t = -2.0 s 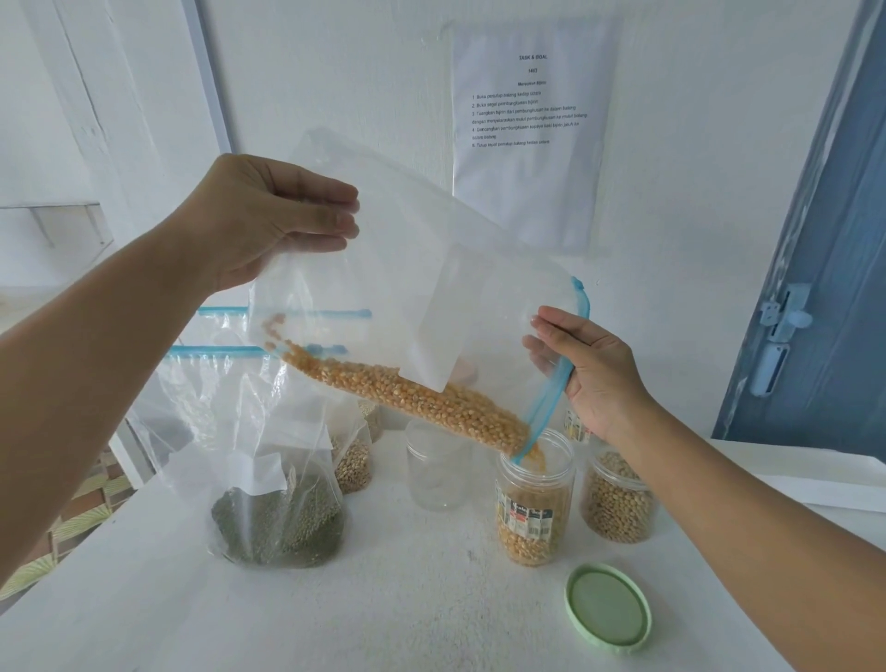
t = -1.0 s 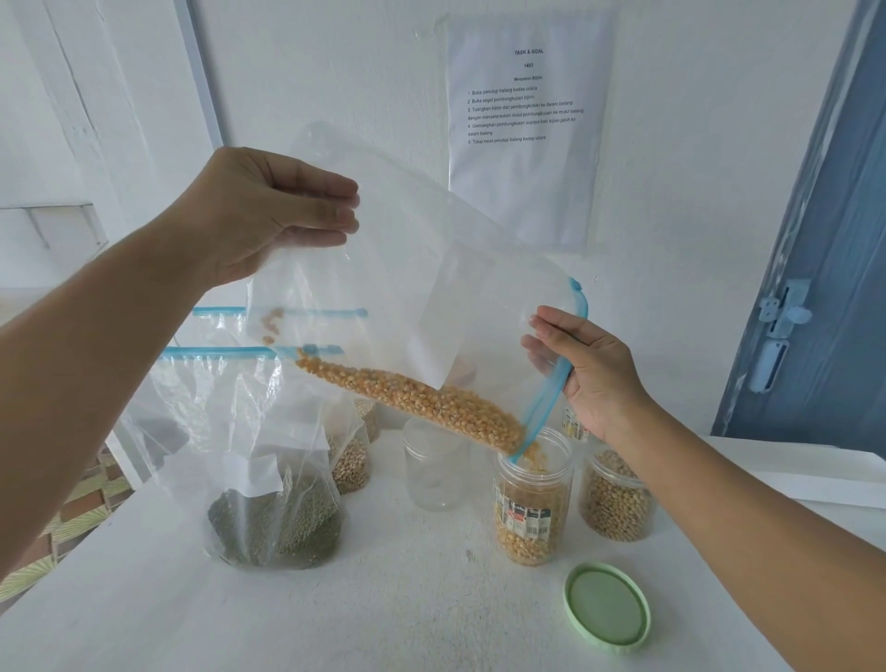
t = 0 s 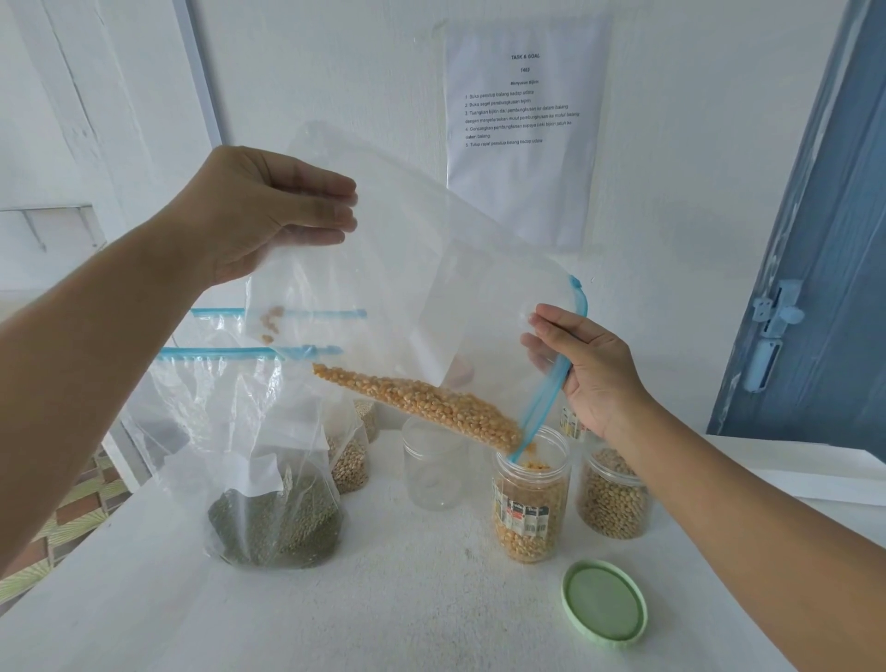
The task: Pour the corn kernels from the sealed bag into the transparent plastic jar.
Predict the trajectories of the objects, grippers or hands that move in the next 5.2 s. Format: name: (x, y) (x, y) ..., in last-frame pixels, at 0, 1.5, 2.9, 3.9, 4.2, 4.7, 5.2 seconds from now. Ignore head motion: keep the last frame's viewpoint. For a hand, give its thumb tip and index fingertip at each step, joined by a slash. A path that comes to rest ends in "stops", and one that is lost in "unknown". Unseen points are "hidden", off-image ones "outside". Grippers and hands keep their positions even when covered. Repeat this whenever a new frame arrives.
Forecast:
clear zip bag with blue seal: (415, 302) (420, 302) (434, 303) (436, 289) (439, 299) (447, 329) (448, 334)
left hand: (344, 217)/(346, 192) (352, 216)/(354, 192) (374, 216)/(373, 192) (379, 198)/(377, 174) (379, 212)/(385, 184) (368, 269)/(383, 257) (322, 362)/(369, 331)
right hand: (539, 330)/(539, 313) (542, 332)/(542, 315) (554, 336)/(554, 318) (555, 327)/(556, 310) (558, 335)/(558, 319) (554, 356)/(554, 343) (558, 368)/(556, 352)

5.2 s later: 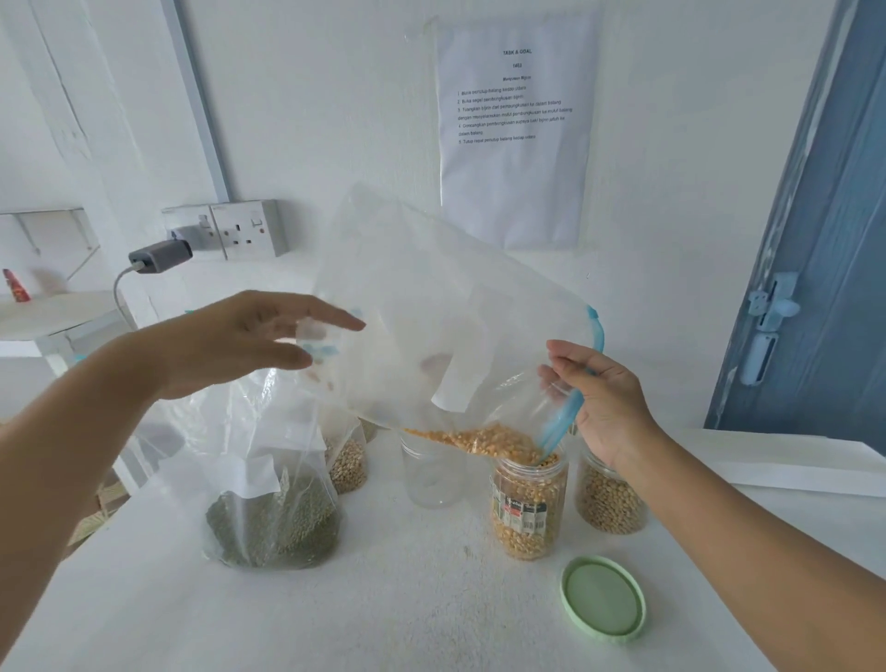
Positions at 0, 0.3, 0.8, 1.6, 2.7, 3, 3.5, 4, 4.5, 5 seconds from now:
left hand: (316, 363)/(362, 331) (325, 334)/(357, 315) (321, 353)/(358, 359) (322, 361)/(326, 377) (321, 367)/(315, 355) (316, 349)/(299, 328) (326, 348)/(296, 327) (331, 348)/(293, 325) (326, 386)/(354, 376) (429, 434)/(437, 400)

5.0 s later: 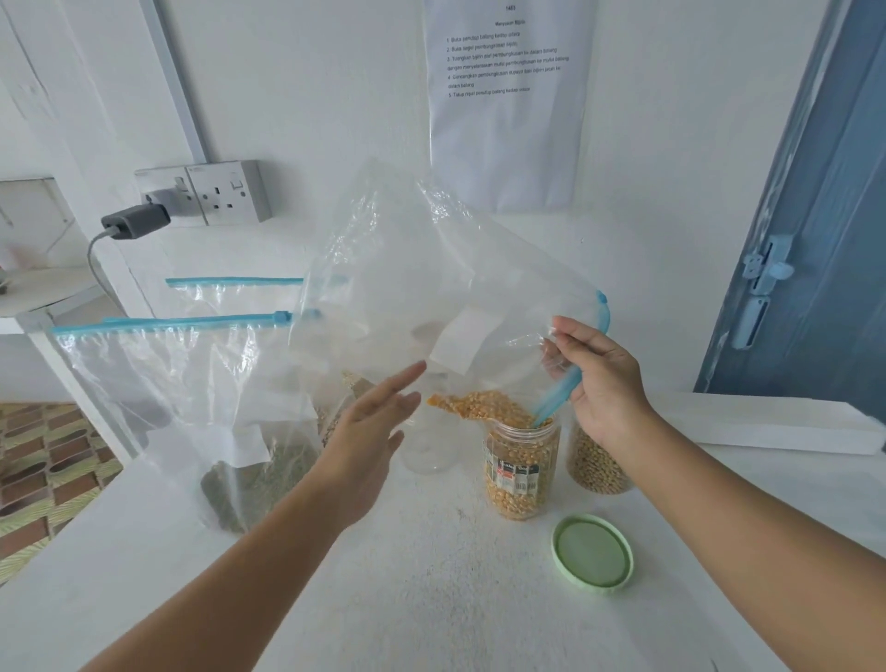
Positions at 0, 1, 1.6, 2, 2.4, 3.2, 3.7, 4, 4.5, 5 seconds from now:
clear zip bag with blue seal: (443, 302) (486, 350) (492, 351) (494, 359) (494, 356) (501, 342) (501, 345) (500, 341) (501, 341) (503, 334)
left hand: (421, 398)/(429, 365) (442, 359)/(458, 343) (450, 359)/(464, 333) (463, 392)/(490, 374) (474, 384)/(492, 372) (483, 369)/(499, 356) (489, 384)/(508, 369) (488, 379)/(506, 365) (499, 383)/(512, 368) (506, 384)/(514, 367)
right hand: (554, 340)/(554, 324) (560, 369)/(554, 355) (567, 371)/(558, 353) (566, 370)/(556, 354) (558, 368)/(560, 350) (548, 379)/(552, 353) (541, 381)/(546, 354) (542, 384)/(540, 354) (541, 378)/(539, 353) (535, 380)/(539, 347)

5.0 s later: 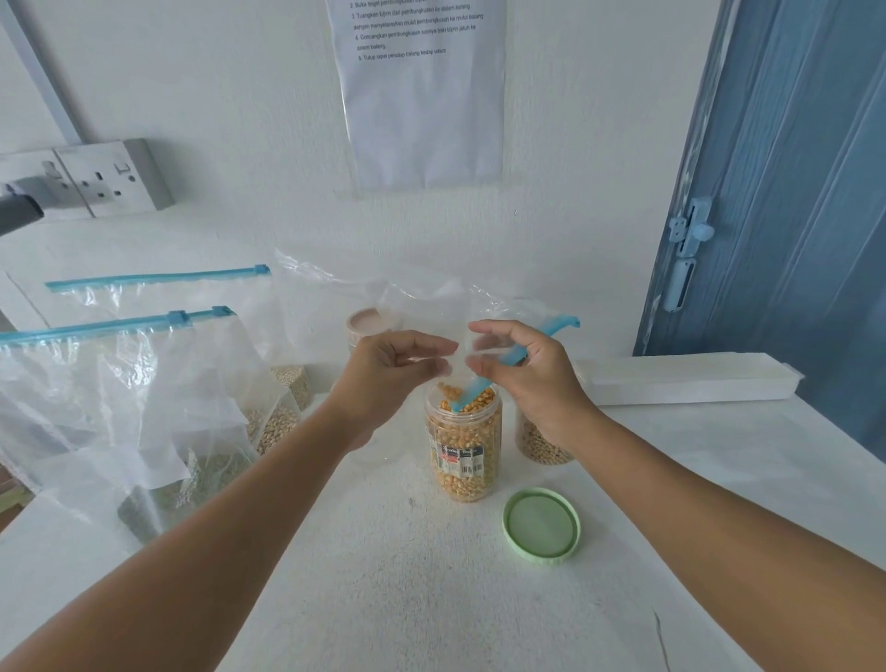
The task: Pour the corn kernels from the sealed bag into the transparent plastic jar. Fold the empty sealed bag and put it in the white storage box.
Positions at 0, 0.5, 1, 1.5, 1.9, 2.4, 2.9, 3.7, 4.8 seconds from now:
clear zip bag with blue seal: (435, 316) (434, 315) (434, 312) (433, 312) (435, 311) (424, 321) (389, 319) (315, 456) (326, 466)
left hand: (441, 367)/(449, 349) (440, 366)/(451, 350) (442, 372)/(453, 356) (448, 377)/(455, 362) (443, 370)/(453, 360) (432, 360)/(435, 325) (326, 270)/(353, 264) (290, 370)/(330, 341) (217, 351)/(229, 305)
right hand: (471, 360)/(473, 326) (469, 354)/(472, 320) (463, 357)/(469, 321) (466, 355)/(470, 318) (464, 351)/(473, 311) (487, 322)/(479, 299) (454, 298)/(420, 263) (445, 306)/(420, 312) (429, 338)/(414, 304)

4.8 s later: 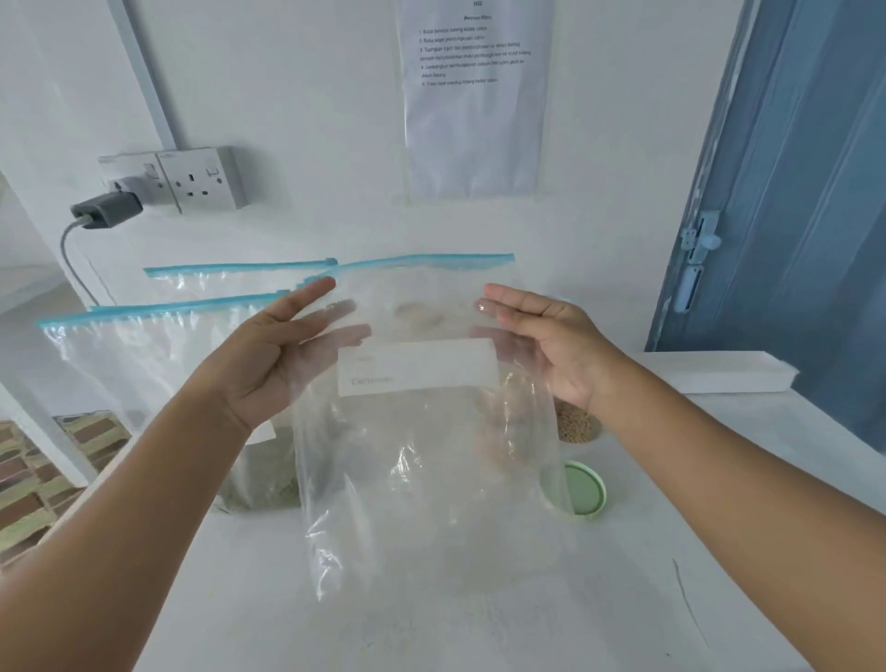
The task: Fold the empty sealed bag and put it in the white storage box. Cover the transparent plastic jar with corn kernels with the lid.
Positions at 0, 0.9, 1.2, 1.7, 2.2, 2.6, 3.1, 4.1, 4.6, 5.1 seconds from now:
clear zip bag with blue seal: (422, 416) (802, 426) (801, 488) (773, 512) (768, 502) (759, 483) (768, 487) (780, 502) (753, 504) (753, 504)
long white box: (699, 373) (699, 373) (699, 373) (699, 373) (709, 371) (715, 354) (707, 375) stops
left hand: (327, 324)/(335, 287) (674, 327)/(681, 312) (680, 388)/(680, 373) (666, 435)/(665, 420) (665, 381)/(667, 361) (664, 356)/(676, 345) (685, 396)/(680, 373) (843, 565)/(783, 483) (722, 416)/(634, 368) (548, 415)/(472, 374)
right hand: (498, 318)/(484, 291) (806, 330)/(788, 319) (815, 392)/(798, 383) (802, 437)/(787, 423) (801, 431)/(784, 419) (797, 416)/(776, 402) (778, 399)/(767, 397) (807, 509)/(769, 459) (725, 414)/(695, 368) (591, 489)/(564, 425)

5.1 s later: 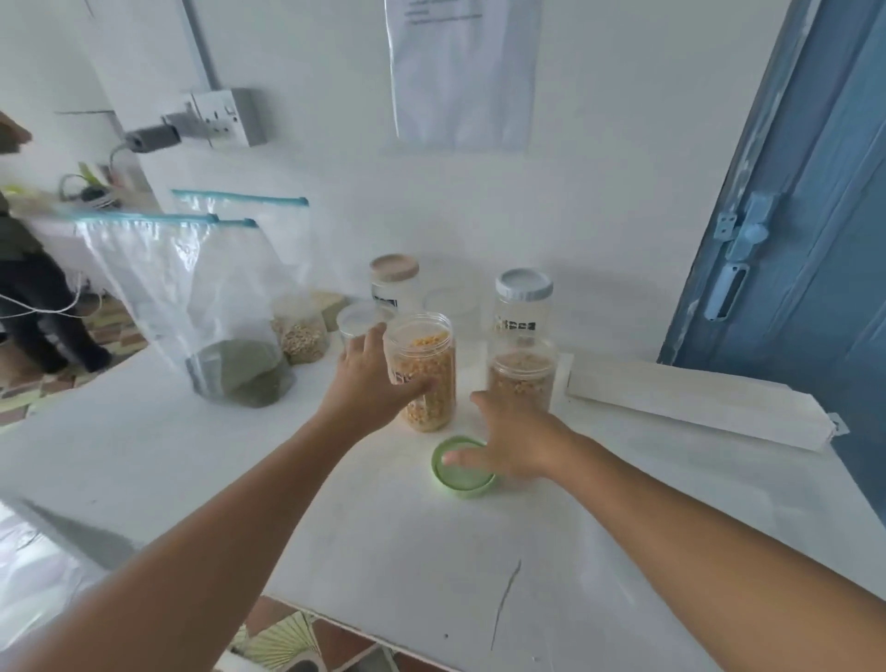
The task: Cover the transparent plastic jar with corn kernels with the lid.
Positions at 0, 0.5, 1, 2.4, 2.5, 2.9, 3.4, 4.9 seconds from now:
labeled clear jar of corn: (422, 371) (423, 373) (433, 382) (438, 384) (440, 381) (437, 353) (431, 356) (453, 343)
green jar lid: (462, 466) (462, 404) (426, 328) (432, 333) (433, 330) (436, 312) (438, 314) (459, 314)
empty clear jar with clear lid: (360, 326) (360, 326) (360, 326) (360, 326) (360, 326) (360, 326) (360, 326) (383, 349)
left hand: (434, 380)/(382, 324) (436, 380)/(402, 337) (436, 388)/(418, 341) (453, 384)/(427, 339) (455, 378)/(428, 336) (463, 356)/(423, 323) (368, 346)/(357, 307) (397, 295)/(383, 272)
right hand: (442, 459)/(473, 398) (448, 434)/(478, 350) (399, 341)/(427, 291) (405, 349)/(454, 314) (409, 347)/(451, 312) (418, 335)/(443, 287) (410, 341)/(441, 285) (381, 348)/(389, 321)

